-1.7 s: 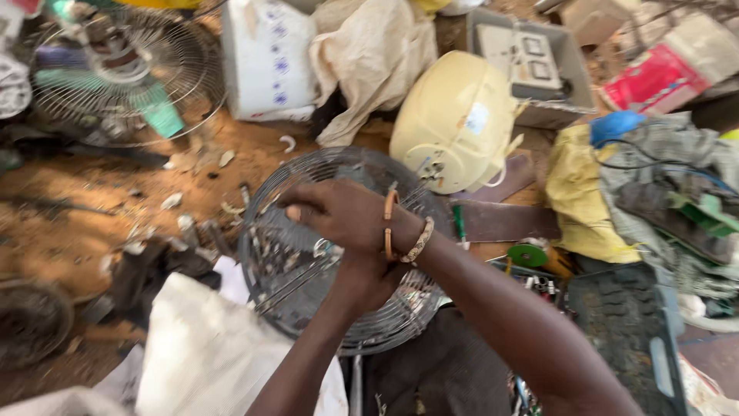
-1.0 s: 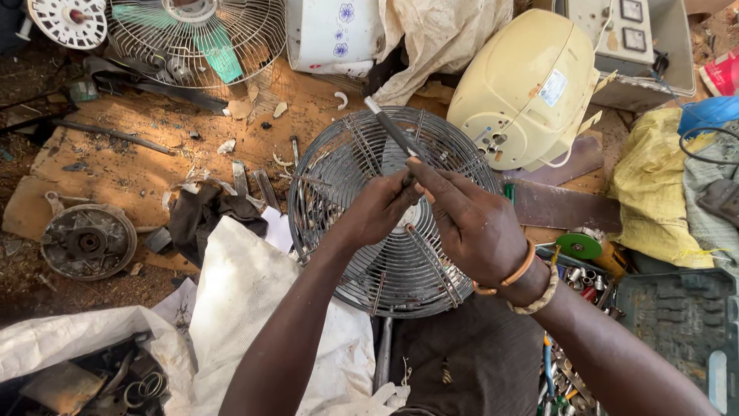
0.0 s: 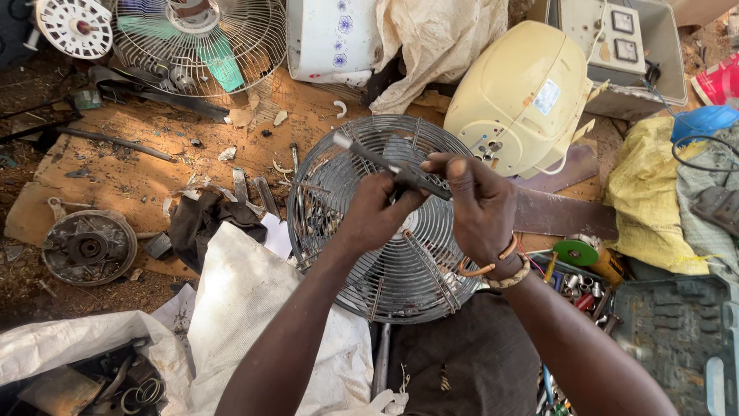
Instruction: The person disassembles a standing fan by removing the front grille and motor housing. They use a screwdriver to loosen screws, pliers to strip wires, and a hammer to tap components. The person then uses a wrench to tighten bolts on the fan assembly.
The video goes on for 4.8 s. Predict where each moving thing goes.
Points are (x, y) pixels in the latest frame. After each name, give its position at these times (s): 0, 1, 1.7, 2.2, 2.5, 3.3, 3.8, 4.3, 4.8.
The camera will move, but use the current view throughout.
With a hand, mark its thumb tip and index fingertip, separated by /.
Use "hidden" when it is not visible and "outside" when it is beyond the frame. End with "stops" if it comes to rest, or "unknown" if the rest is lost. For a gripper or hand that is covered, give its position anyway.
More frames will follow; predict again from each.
black T-handle socket wrench with silver tips: (405, 177) (438, 212) (418, 181) (403, 191) (394, 197) (422, 186) (412, 193) (394, 204) (404, 202)
left hand: (428, 191)/(422, 200) (448, 216)/(434, 231) (416, 179)/(430, 178) (440, 207)/(432, 190) (414, 206)/(406, 220) (427, 199)/(427, 186) (406, 214)/(400, 215) (382, 228)/(381, 221) (389, 223)/(397, 209)
right hand: (450, 155)/(434, 148) (400, 117)/(396, 125) (345, 174)/(370, 170) (363, 177)/(378, 172) (434, 139)/(414, 134) (353, 197)/(372, 186) (407, 179)/(394, 163) (377, 222)/(387, 204) (386, 216)/(391, 198)

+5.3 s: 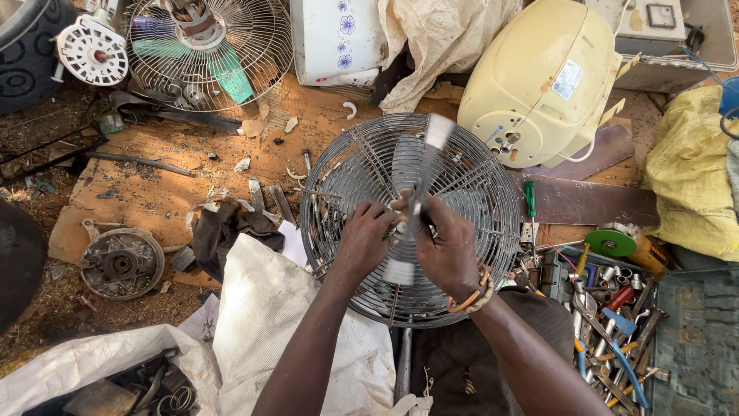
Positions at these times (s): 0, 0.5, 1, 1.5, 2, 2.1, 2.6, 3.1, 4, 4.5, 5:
black T-handle socket wrench with silver tips: (418, 200) (472, 204) (549, 175) (509, 153) (469, 171) (471, 171) (474, 172) (496, 175) (497, 185) (500, 189) (494, 182)
left hand: (397, 240)/(398, 220) (400, 233)/(392, 221) (161, 367)/(150, 362) (155, 398)/(144, 395) (483, 149)/(457, 95) (486, 134)/(454, 135) (467, 163)/(435, 201) (490, 223)/(490, 178) (507, 198)/(502, 200) (493, 190)/(495, 188) (497, 193)/(491, 178)
right hand: (401, 214)/(402, 194) (439, 213)/(435, 204) (502, 187)/(506, 179) (477, 180)/(476, 169) (458, 189)/(457, 172) (506, 178)/(498, 158) (531, 85)/(507, 104) (471, 88)/(462, 75) (443, 106)/(444, 132) (558, 99)/(516, 95) (464, 188)/(464, 159)

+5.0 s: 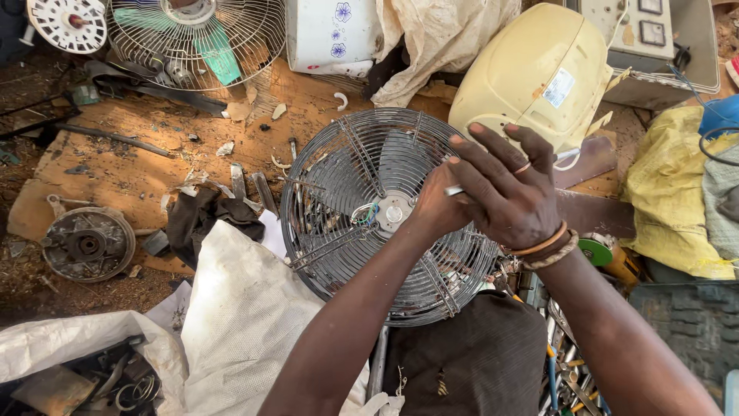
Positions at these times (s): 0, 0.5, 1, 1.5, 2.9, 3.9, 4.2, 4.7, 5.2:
black T-handle socket wrench with silver tips: (479, 185) (462, 147) (434, 140) (439, 150) (475, 168) (473, 159) (467, 168) (451, 172) (489, 160)
left hand: (481, 196)/(476, 181) (466, 154)/(450, 178) (436, 146)/(444, 173) (458, 155)/(459, 159) (460, 181)/(446, 193) (429, 196)/(435, 182) (438, 200)/(442, 180) (432, 195)/(437, 189) (416, 214)/(416, 193)
right hand: (448, 189)/(451, 160) (541, 136)/(494, 129) (437, 203)/(431, 161) (378, 187)/(382, 163) (458, 140)/(450, 145) (444, 177)/(453, 158) (433, 185)/(444, 167) (434, 181)/(439, 165) (451, 177)/(464, 152)

